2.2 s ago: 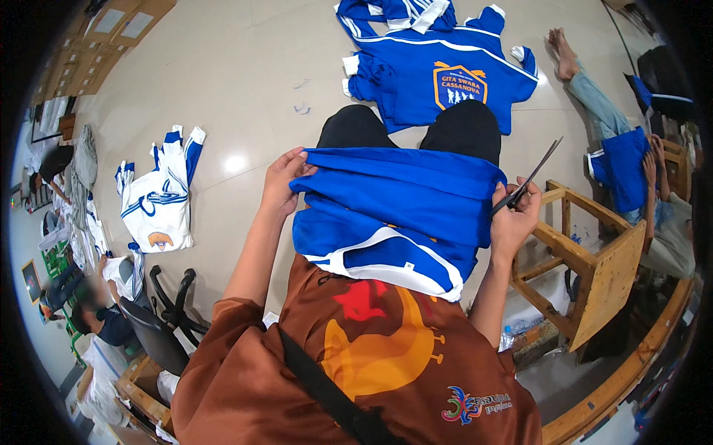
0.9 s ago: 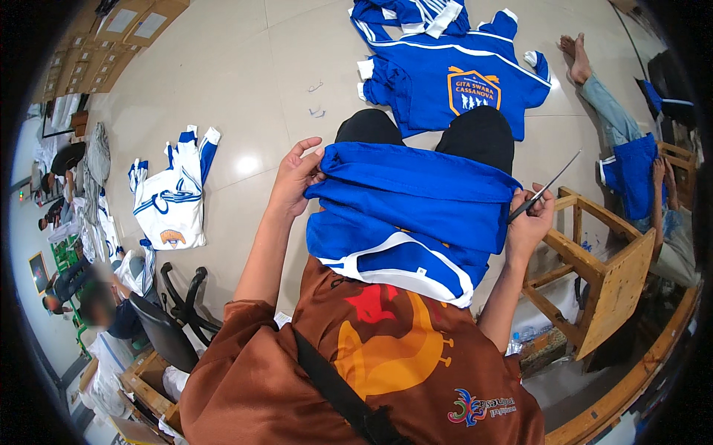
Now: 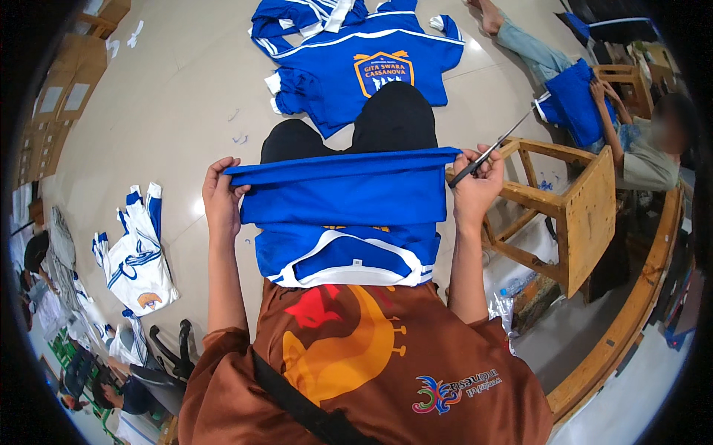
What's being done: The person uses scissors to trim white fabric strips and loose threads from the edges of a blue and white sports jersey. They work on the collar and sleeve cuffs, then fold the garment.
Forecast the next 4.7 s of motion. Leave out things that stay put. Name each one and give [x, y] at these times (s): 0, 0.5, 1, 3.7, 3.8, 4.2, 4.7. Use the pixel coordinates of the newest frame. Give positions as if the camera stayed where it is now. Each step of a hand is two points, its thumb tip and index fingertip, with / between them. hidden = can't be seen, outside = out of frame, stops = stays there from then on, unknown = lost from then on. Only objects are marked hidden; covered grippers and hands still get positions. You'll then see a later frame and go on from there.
blue long-sleeved jersey with white trim: [345, 214] [349, 206] [345, 212] outside outside outside outside
black-handled scissors: [486, 155] [595, 208] [591, 244] [586, 238] stops
left hand: [230, 171]/[231, 158] [256, 172]/[250, 167] [268, 173]/[262, 172] [150, 87]/[185, 48] [115, 95]/[154, 52] [94, 88]/[115, 64] [95, 51]/[118, 37]
right hand: [459, 155]/[477, 146] [570, 194]/[584, 205] [584, 240]/[595, 252] unknown

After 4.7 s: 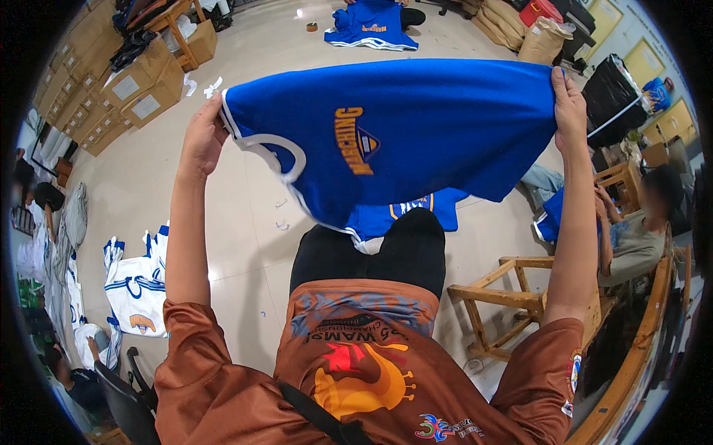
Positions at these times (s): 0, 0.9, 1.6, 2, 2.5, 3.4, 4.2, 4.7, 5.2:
blue long-sleeved jersey with white trim: [401, 136] [383, 278] [364, 278] [367, 276] [367, 270] [372, 274] [374, 269] [372, 265] [372, 263]
left hand: [218, 96]/[236, 98] [265, 288]/[269, 302] [296, 244]/[296, 256] [306, 221]/[302, 227] [333, 242]/[337, 227] [318, 322]/[326, 295] [358, 285]/[359, 273] [409, 278]/[413, 279] [401, 274]/[411, 278]
right hand: [555, 71]/[543, 73] [494, 282]/[490, 291] [464, 284]/[471, 281] [457, 285]/[460, 284] [391, 279]/[408, 245] [458, 288]/[457, 283] [442, 293]/[450, 291] [420, 293]/[422, 292] [433, 291]/[427, 285]

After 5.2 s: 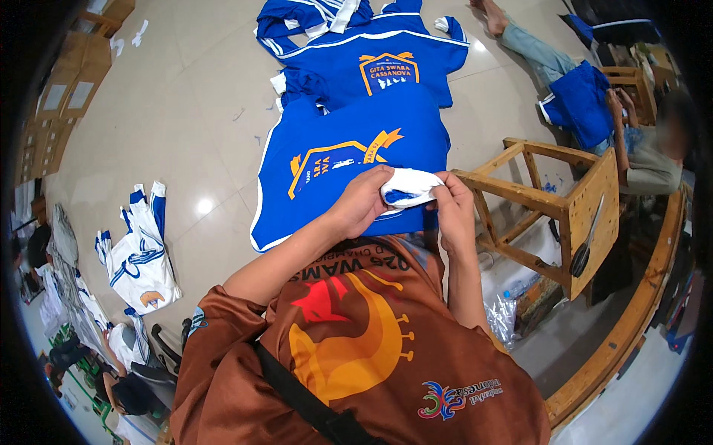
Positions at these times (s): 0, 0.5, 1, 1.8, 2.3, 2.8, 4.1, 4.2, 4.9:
blue long-sleeved jersey with white trim: [351, 161] [352, 161] [355, 159] [365, 150] [352, 165] [350, 165] [352, 165] [352, 165] [349, 172]
black-handled scissors: [587, 241] [587, 241] [587, 241] [586, 240] [586, 242] [468, 222] [419, 212] [419, 213] [499, 198]
left hand: [390, 170]/[404, 174] [401, 177]/[409, 173] [411, 184]/[412, 167] [403, 172]/[399, 166] [394, 161]/[390, 165] [392, 157]/[390, 162] [403, 169]/[401, 175] [404, 170]/[401, 176] [216, 180]/[205, 179]
right hand: [434, 188]/[425, 180] [434, 182]/[429, 172] [593, 220]/[602, 222] [584, 254]/[589, 251] [577, 262]/[588, 253] [457, 245]/[463, 206] [416, 222]/[408, 226] [416, 222]/[408, 226] [497, 201]/[483, 194]

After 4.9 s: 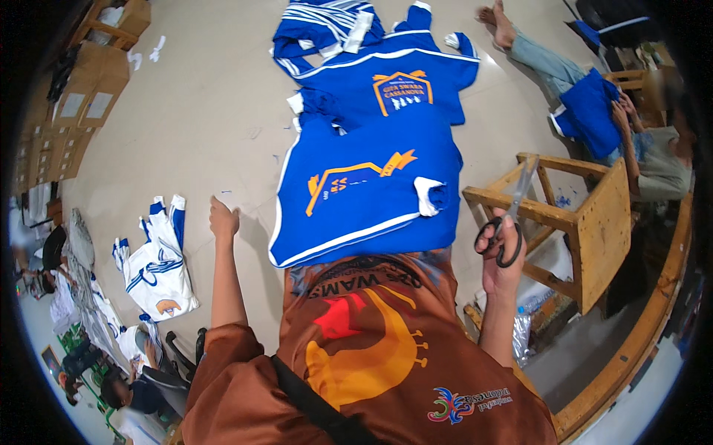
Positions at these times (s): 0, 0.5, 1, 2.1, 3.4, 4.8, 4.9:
blue long-sleeved jersey with white trim: [365, 191] [370, 186] [362, 220] [388, 228] [370, 232] [371, 225] [372, 225]
black-handled scissors: [510, 216] [520, 217] [479, 198] [445, 164] [412, 158] [422, 159] [421, 157]
left hand: [237, 194]/[227, 193] [316, 128]/[305, 127] [298, 267]/[302, 267] [404, 212]/[406, 190] [362, 162]/[372, 164] [380, 190]/[373, 179] [378, 187]/[371, 176]
right hand: [508, 219]/[495, 212] [513, 221]/[505, 209] [460, 214]/[465, 196] [417, 179]/[427, 163] [385, 184]/[399, 157] [392, 178]/[411, 157] [391, 179]/[410, 156]

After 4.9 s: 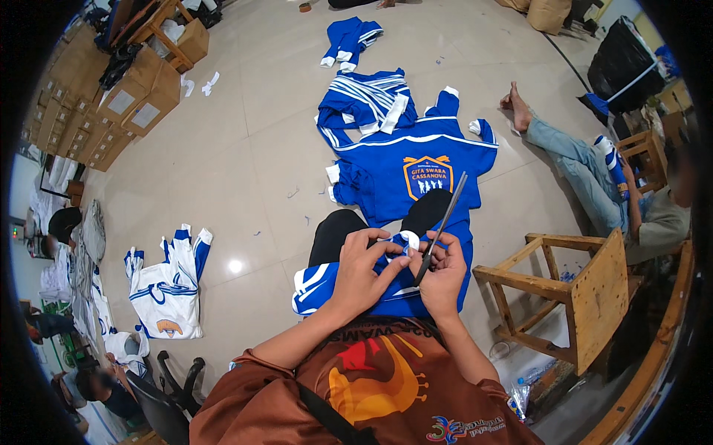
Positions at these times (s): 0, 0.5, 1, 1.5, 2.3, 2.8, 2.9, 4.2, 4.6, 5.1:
blue long-sleeved jersey with white trim: [392, 289] [390, 286] [387, 285] [385, 280] [387, 284] [388, 284] [389, 284] [395, 273] stops
black-handled scissors: [438, 237] [437, 230] [444, 239] [414, 289] [410, 279] [410, 278] [410, 278] [601, 312] [610, 296] hidden
left hand: [401, 259]/[396, 249] [389, 252]/[383, 250] [377, 234]/[388, 241] [373, 226]/[386, 235] [382, 239]/[391, 248] [387, 243]/[395, 252] [386, 244]/[395, 252] [358, 263]/[353, 230] [317, 228]/[311, 215] [342, 301]/[340, 279]
right hand: [411, 253]/[429, 235] [409, 252]/[424, 234] [416, 252]/[439, 234] [411, 314]/[408, 307] [405, 297]/[403, 294] [405, 294]/[403, 292] [405, 294]/[404, 292] [595, 312]/[602, 320] [604, 310]/[608, 308] [554, 311]/[566, 291]

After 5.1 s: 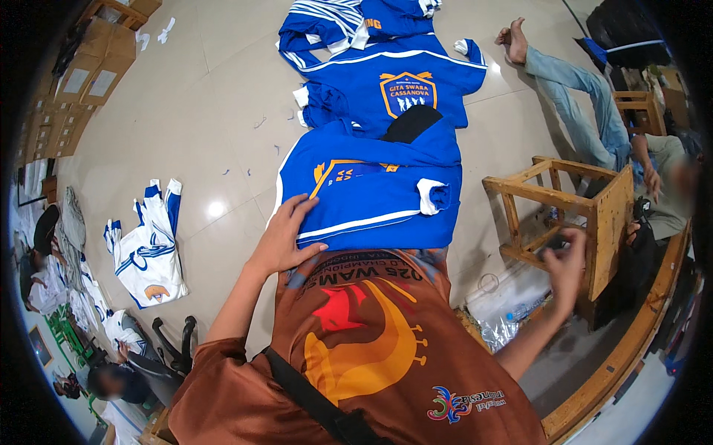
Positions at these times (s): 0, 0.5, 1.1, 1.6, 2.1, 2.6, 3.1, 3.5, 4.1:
blue long-sleeved jersey with white trim: [370, 198] [367, 198] [368, 191] [364, 89] [383, 36] [394, 98] [381, 30] [381, 102] [375, 184]
left hand: [318, 235]/[314, 211] [275, 196]/[277, 206] [286, 213]/[288, 216] [170, 81]/[192, 65] [140, 29]/[154, 18] [215, 98]/[228, 90] [121, 34]/[146, 25] [201, 139]/[210, 146] [284, 235]/[283, 245]
right hand: [549, 250]/[563, 230] [425, 245]/[438, 233] [459, 223]/[457, 203] [539, 93]/[536, 87] [617, 29]/[604, 32] [617, 82]/[604, 82] [631, 51]/[609, 43] [563, 130]/[552, 134] [492, 196]/[498, 199]

